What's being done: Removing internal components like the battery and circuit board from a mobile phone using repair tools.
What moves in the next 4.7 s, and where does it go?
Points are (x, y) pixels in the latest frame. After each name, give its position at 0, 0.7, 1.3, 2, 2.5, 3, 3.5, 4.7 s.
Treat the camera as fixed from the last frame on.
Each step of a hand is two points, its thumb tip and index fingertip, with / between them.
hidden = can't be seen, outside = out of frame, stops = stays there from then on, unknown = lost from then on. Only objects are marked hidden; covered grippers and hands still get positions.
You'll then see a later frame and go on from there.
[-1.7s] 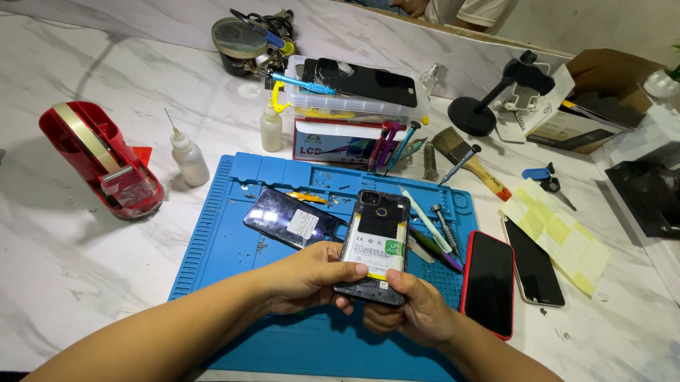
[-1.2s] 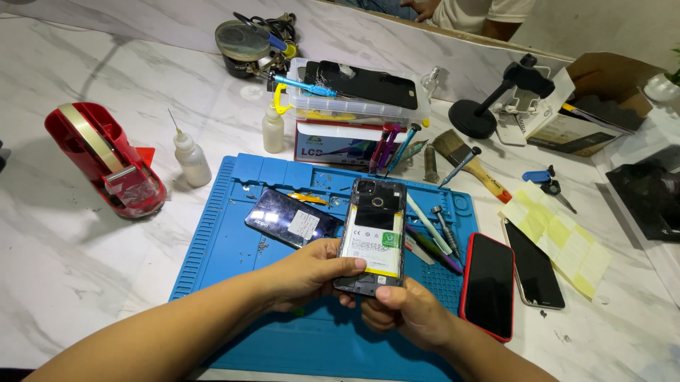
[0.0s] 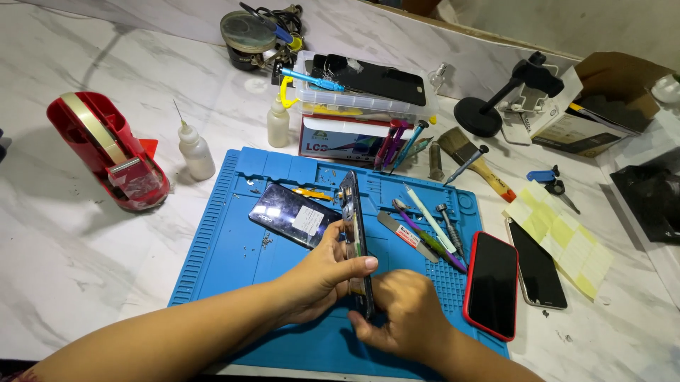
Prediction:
black phone with exposed battery: (356, 242) (357, 246) (354, 250) (366, 264) (353, 252) (360, 260) (348, 243) (389, 282)
left hand: (375, 261)/(363, 223) (378, 271)/(360, 220) (377, 274)/(360, 234) (360, 302)/(380, 233) (377, 297)/(363, 235) (371, 281)/(369, 245) (370, 291)/(353, 222) (394, 356)/(393, 267)
right hand: (351, 313)/(372, 308) (352, 332)/(380, 315) (355, 326)/(375, 315) (359, 353)/(378, 330) (363, 332)/(372, 330) (348, 348)/(371, 327) (360, 323)/(371, 316) (395, 314)/(396, 322)

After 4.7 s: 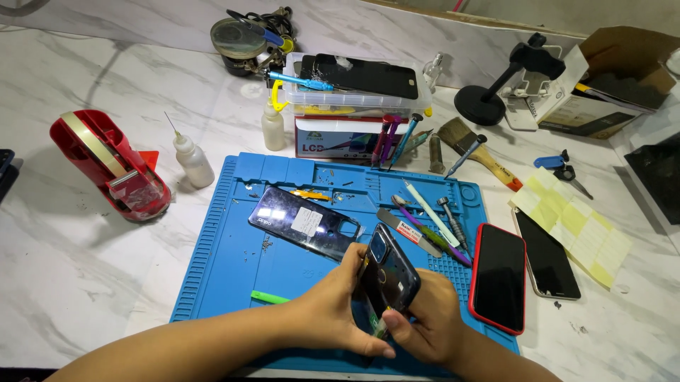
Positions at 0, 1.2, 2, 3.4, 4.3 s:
black phone with exposed battery: (385, 278) (359, 287) (362, 274) (364, 275) (327, 215)
left hand: (390, 352)/(390, 263) (365, 261)/(368, 272) (368, 242)/(381, 256) (363, 240)/(371, 230) (352, 197)/(315, 188)
right hand: (389, 311)/(394, 318) (380, 341)/(406, 331) (394, 334)/(411, 319) (372, 325)/(394, 286) (349, 241)/(351, 225)

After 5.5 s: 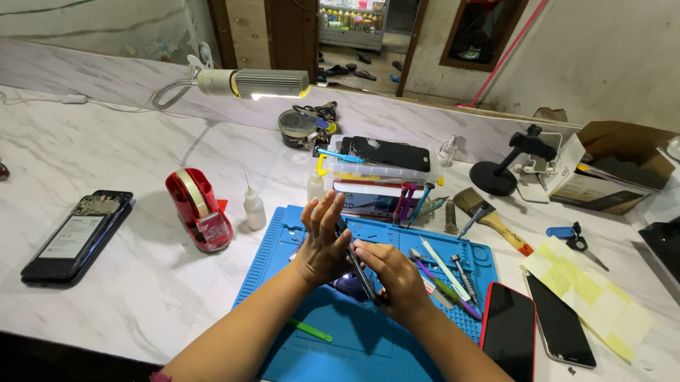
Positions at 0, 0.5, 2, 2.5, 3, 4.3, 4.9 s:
black phone with exposed battery: (355, 260) (357, 254) (364, 264) (359, 265) (279, 187) (267, 183) (378, 242)
dark blue phone back cover with white sticker: (346, 283) (346, 283) (346, 283) (346, 283) (346, 283) (343, 267) (336, 265)
left hand: (365, 255)/(349, 231) (356, 232)/(358, 221) (383, 238)/(386, 236) (370, 228)/(381, 238) (332, 208)/(266, 167) (284, 189)/(257, 154) (321, 226)/(325, 226)
right hand: (368, 274)/(359, 250) (362, 271)/(374, 257) unknown

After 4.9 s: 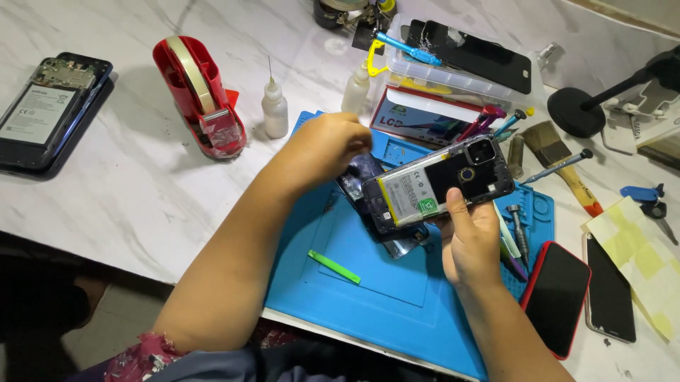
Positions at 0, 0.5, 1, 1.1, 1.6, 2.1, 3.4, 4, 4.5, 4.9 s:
black phone with exposed battery: (438, 185) (450, 195) (459, 195) (460, 197) (462, 196) (457, 196) (453, 200) (448, 206) (453, 206) (485, 195)
left hand: (364, 151)/(368, 150) (317, 155)/(316, 152) (304, 148)/(304, 146) (305, 148)/(304, 146) (310, 139)/(323, 146) (321, 143)/(336, 144) (377, 125)/(365, 84) (115, 106)/(78, 128) (105, 102)/(70, 127) (202, 62)/(91, 34)
right hand: (454, 189)/(459, 166) (483, 187)/(464, 184) (496, 184)/(473, 181) (497, 184)/(474, 181) (492, 185)/(478, 182) (488, 179)/(474, 187) (485, 185)/(471, 187) (478, 191)/(464, 193) (486, 191)/(471, 193) (527, 183)/(509, 182)

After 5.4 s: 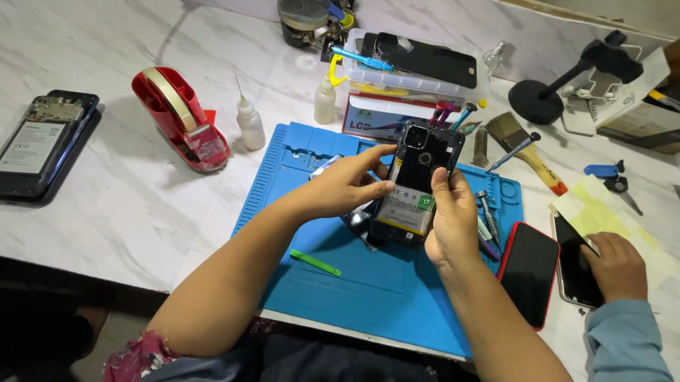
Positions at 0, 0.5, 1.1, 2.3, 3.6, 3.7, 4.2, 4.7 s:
black phone with exposed battery: (415, 184) (356, 158) (343, 160) (399, 215) (394, 225) (392, 225) (375, 223) (380, 214)
flat metal opening tool with red and white label: hidden (442, 219) (432, 209) (477, 187) (490, 208) (485, 209) (475, 201) (498, 200)
left hand: (391, 183)/(397, 146) (348, 121)/(370, 135) (326, 113)/(373, 127) (402, 168)/(400, 176) (411, 190)/(401, 174) (406, 185)/(402, 161) (409, 198)/(426, 148) (413, 184)/(414, 177)
right hand: (442, 162)/(427, 168) (500, 152)/(477, 150) (436, 220)/(441, 213) (447, 178)/(462, 178) (442, 194)/(450, 192) (438, 197)/(445, 194) (435, 188)/(441, 186) (455, 181)/(460, 184)

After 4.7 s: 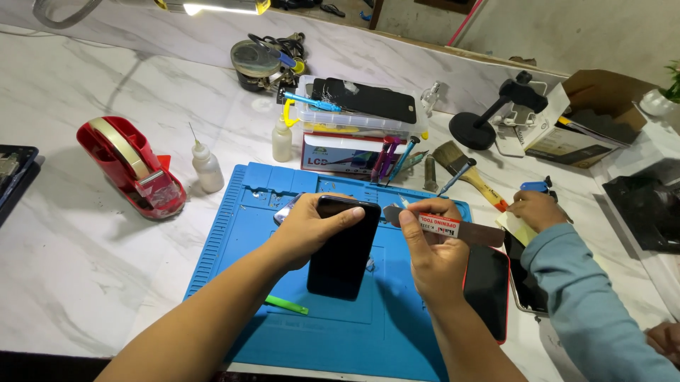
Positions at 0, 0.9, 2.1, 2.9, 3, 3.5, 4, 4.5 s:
black phone with exposed battery: (342, 248) (349, 252) (353, 253) (334, 229) (334, 230) (333, 229) (340, 242) (337, 236)
flat metal opening tool with red and white label: (443, 226) (447, 250) (442, 263) (425, 259) (425, 260) (385, 292) (424, 269) (417, 288)
left hand: (371, 218)/(371, 211) (362, 221)/(368, 220) (357, 223)/(365, 220) (313, 183)/(328, 177) (315, 184)/(329, 181) (324, 196)/(331, 195) (326, 203)/(336, 201) (326, 201)/(334, 200)
right hand: (407, 212)/(412, 214) (405, 231)/(415, 230) (394, 236)/(401, 239) (379, 241)/(386, 239) (379, 242)/(385, 241) (365, 242)/(368, 246) (379, 249)/(390, 244) (374, 250)/(382, 255)

